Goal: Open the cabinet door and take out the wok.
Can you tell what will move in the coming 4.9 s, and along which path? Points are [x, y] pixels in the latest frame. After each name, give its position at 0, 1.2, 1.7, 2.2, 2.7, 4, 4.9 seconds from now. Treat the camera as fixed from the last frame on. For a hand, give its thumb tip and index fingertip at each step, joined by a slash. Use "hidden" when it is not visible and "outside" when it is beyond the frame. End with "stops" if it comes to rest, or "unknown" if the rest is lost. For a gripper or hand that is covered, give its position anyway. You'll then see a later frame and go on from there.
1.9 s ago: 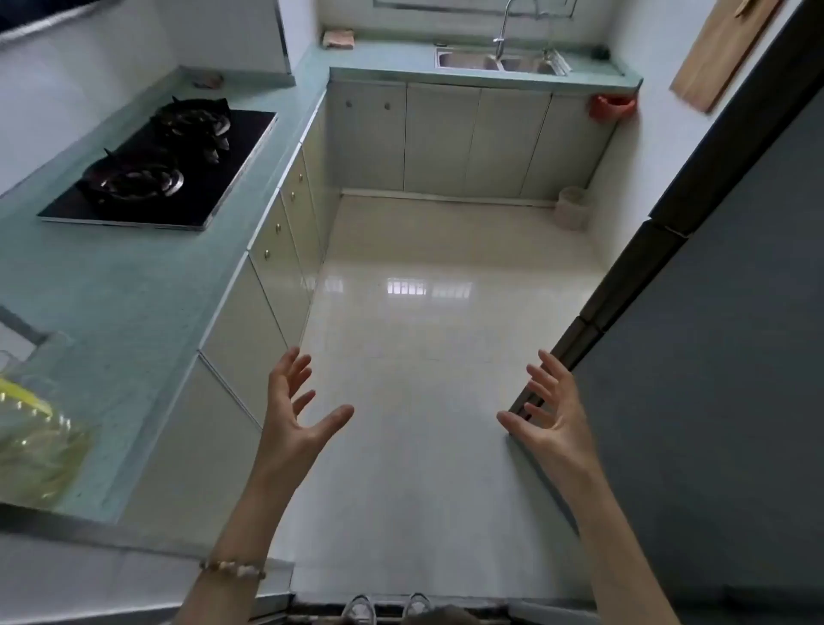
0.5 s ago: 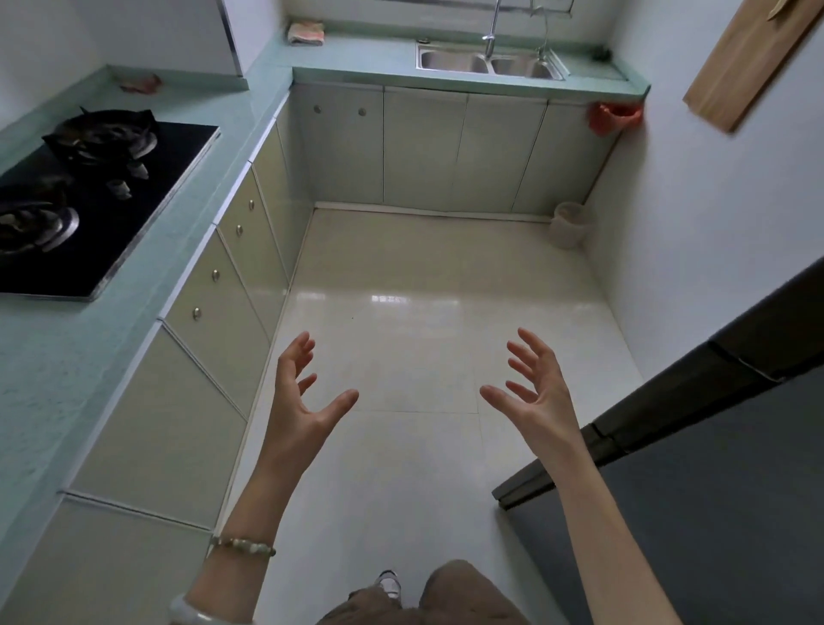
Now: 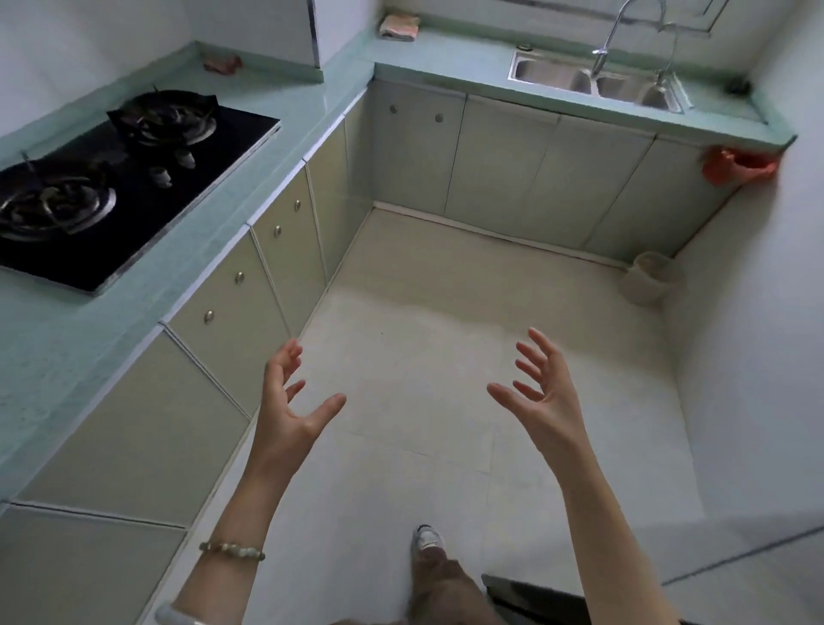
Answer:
olive-green cabinet door: [84, 570] [84, 570] [84, 570] [84, 570] [84, 570] [84, 570] outside
left hand: [344, 396]/[303, 341] [11, 532]/outside outside outside outside [127, 577]/[47, 615] outside
right hand: [486, 384]/[525, 327] [150, 391]/[118, 323] [61, 423]/[11, 368] [3, 462]/outside [15, 494]/outside [166, 519]/[137, 489] [84, 500]/[41, 476]

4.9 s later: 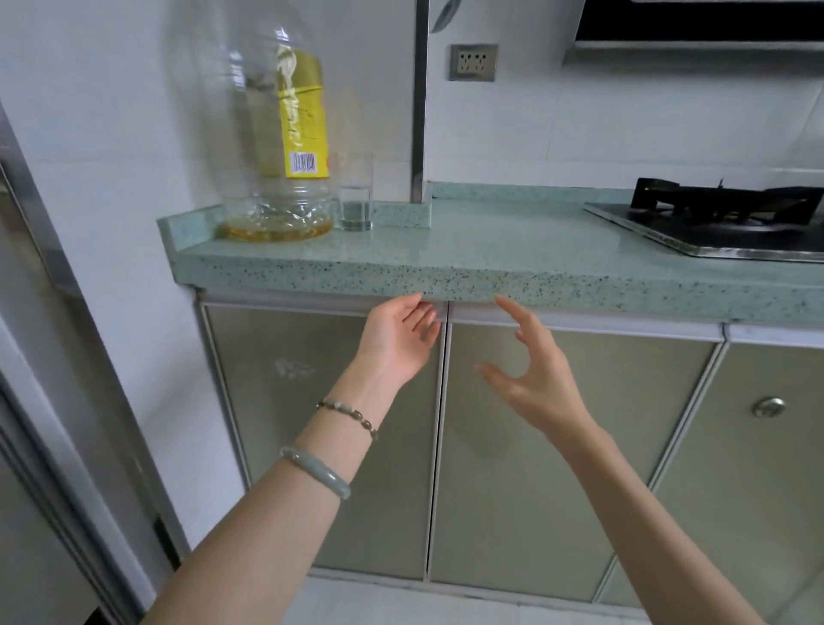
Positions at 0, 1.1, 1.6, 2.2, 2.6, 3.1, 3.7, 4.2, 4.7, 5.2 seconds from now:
olive-green cabinet door: [328, 425] [145, 569] [127, 564] [324, 544] stops
olive-green cabinet door: [554, 451] [554, 451] [554, 451] [554, 451] [562, 445] [559, 467] [613, 513] [750, 567] [773, 559] [726, 604]
left hand: [426, 300]/[430, 298] outside outside [289, 465]/[242, 413] [465, 437]/[431, 384] [473, 449]/[461, 444] outside/[596, 621] outside outside outside
right hand: [476, 368]/[495, 300] [14, 586]/outside outside [395, 442]/[351, 393] [457, 376]/[429, 346] [471, 421]/[441, 386] [665, 607]/[596, 550] outside outside outside

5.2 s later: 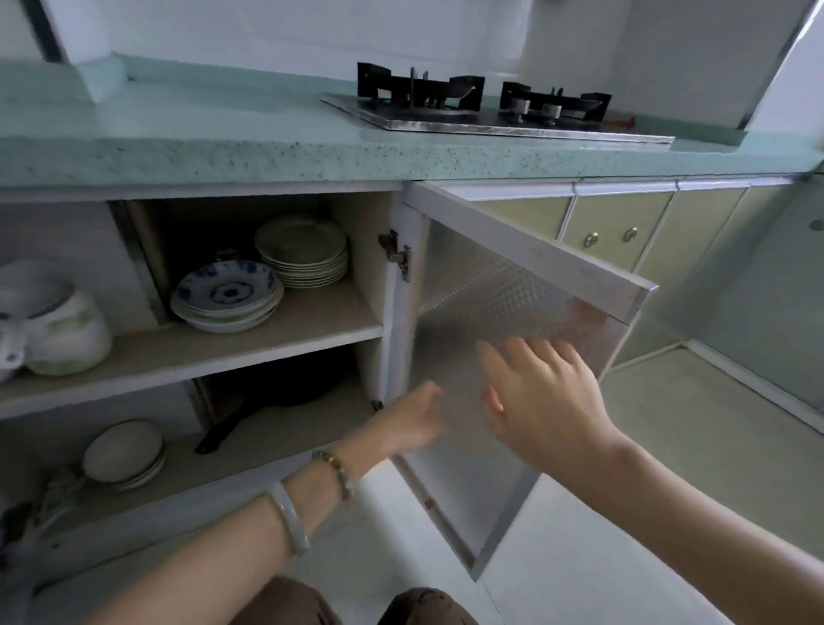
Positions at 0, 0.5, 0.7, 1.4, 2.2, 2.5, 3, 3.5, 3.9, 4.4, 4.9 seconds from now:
black wok: [290, 381] [290, 381] [290, 381] [278, 376] [279, 398] [284, 403] [287, 413] [246, 480] [191, 511] [131, 478] [97, 339]
left hand: [462, 422]/[451, 405] [214, 432]/[218, 444] [176, 453]/[183, 453] [214, 429]/[210, 440] [299, 501]/[305, 495] [297, 479]/[301, 483] [343, 465]/[341, 468] [358, 499]/[357, 501] [343, 502]/[344, 501] [316, 476]/[320, 468] [384, 402]/[390, 392]
right hand: [501, 400]/[502, 372] [317, 408]/[319, 391] [291, 419]/[290, 410] [286, 417]/[283, 413] [289, 468]/[296, 479] [310, 489]/[316, 490] [337, 492]/[338, 498] [367, 523]/[370, 529] [368, 520]/[371, 521] [347, 494]/[357, 486] [426, 425]/[440, 408]

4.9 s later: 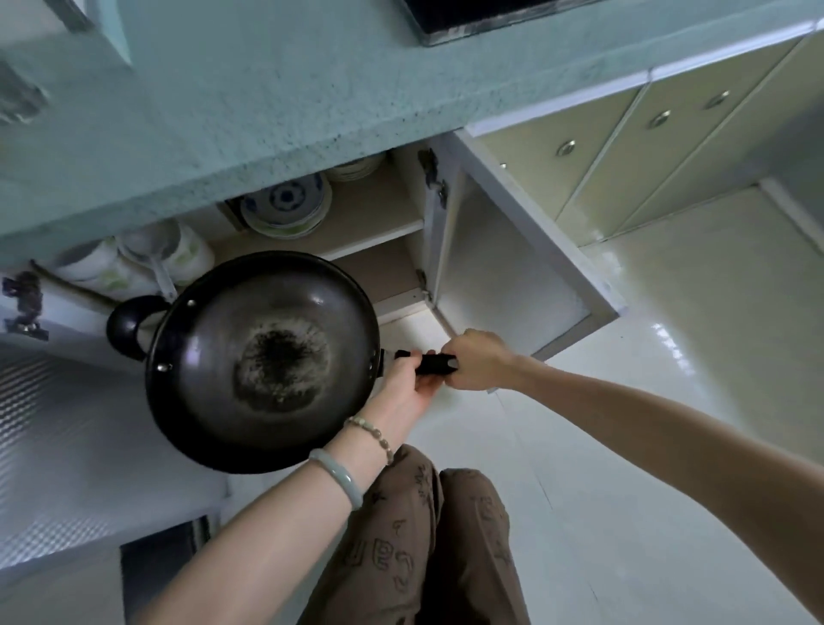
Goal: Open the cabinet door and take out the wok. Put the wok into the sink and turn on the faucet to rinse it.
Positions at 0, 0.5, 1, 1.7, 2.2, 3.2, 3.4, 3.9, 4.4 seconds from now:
black wok: [263, 361] [189, 420] outside outside outside outside outside outside outside
left hand: [424, 356]/[428, 353] [467, 371]/[480, 375] [580, 334]/[588, 336] outside outside outside outside outside outside
right hand: [451, 373]/[459, 371] [521, 407]/[536, 404] [674, 436]/[712, 434] outside outside outside outside outside outside

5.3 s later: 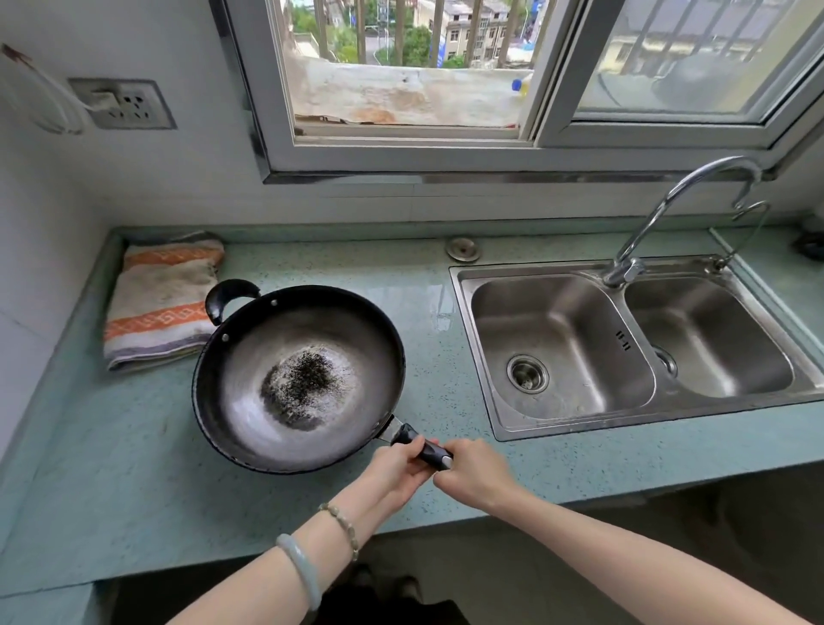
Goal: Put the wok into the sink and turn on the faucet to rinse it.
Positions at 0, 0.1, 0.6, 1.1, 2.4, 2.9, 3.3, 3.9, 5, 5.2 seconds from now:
black wok: [299, 379] [299, 380] [296, 389] [280, 377] [398, 379] [643, 429] [737, 398] [779, 334] [756, 323] [749, 323]
left hand: [426, 442]/[435, 444] [424, 440]/[435, 448] [287, 399]/[295, 405] [191, 297]/[185, 298] [328, 273]/[322, 285] [506, 299]/[500, 307] [585, 290]/[585, 294] [619, 292]/[620, 298] [622, 321]/[608, 326] [616, 321]/[604, 326]
right hand: [446, 474]/[449, 473] [439, 479]/[446, 475] [416, 450]/[419, 414] [388, 449]/[410, 419] [561, 470]/[552, 454] [823, 535]/[799, 500] outside outside [806, 320]/[786, 311] [800, 323]/[786, 313]

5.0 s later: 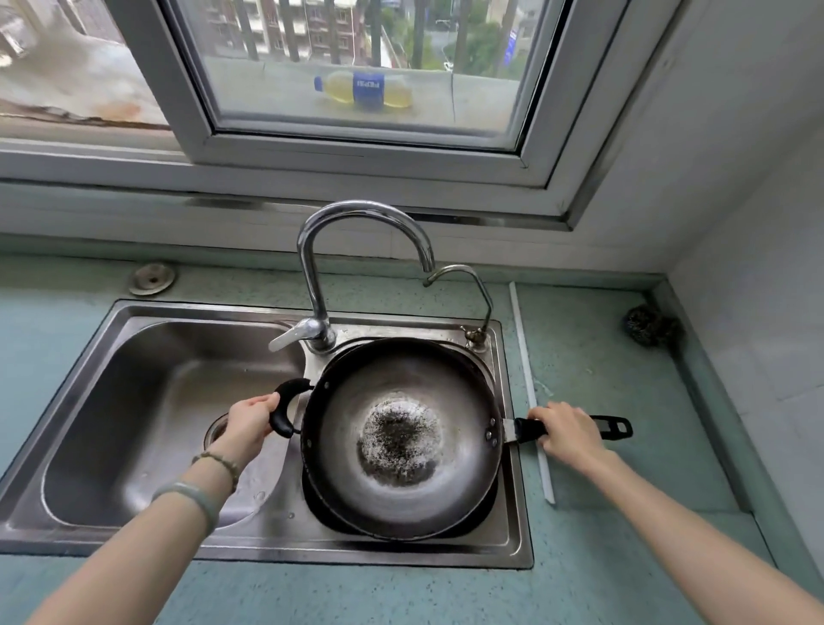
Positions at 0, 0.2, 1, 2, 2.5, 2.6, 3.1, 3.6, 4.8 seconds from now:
chrome gooseneck faucet spout: [358, 209] [358, 209] [358, 209] [332, 234] [337, 233] [338, 232] [341, 235] [346, 237] [348, 241]
left hand: [276, 399]/[277, 401] [277, 398]/[279, 400] [267, 346]/[259, 348] [277, 349]/[283, 345] [279, 343]/[282, 342] [280, 343]/[282, 342] [279, 343]/[280, 340] [267, 342]/[278, 354] [283, 408]/[282, 408]
right hand: [544, 436]/[530, 417] [537, 438]/[529, 420] [460, 315]/[460, 303] [377, 314]/[387, 308] [378, 314]/[389, 314] [379, 313]/[389, 313] [378, 313]/[387, 311] [387, 343]/[390, 326] [541, 437]/[531, 424]

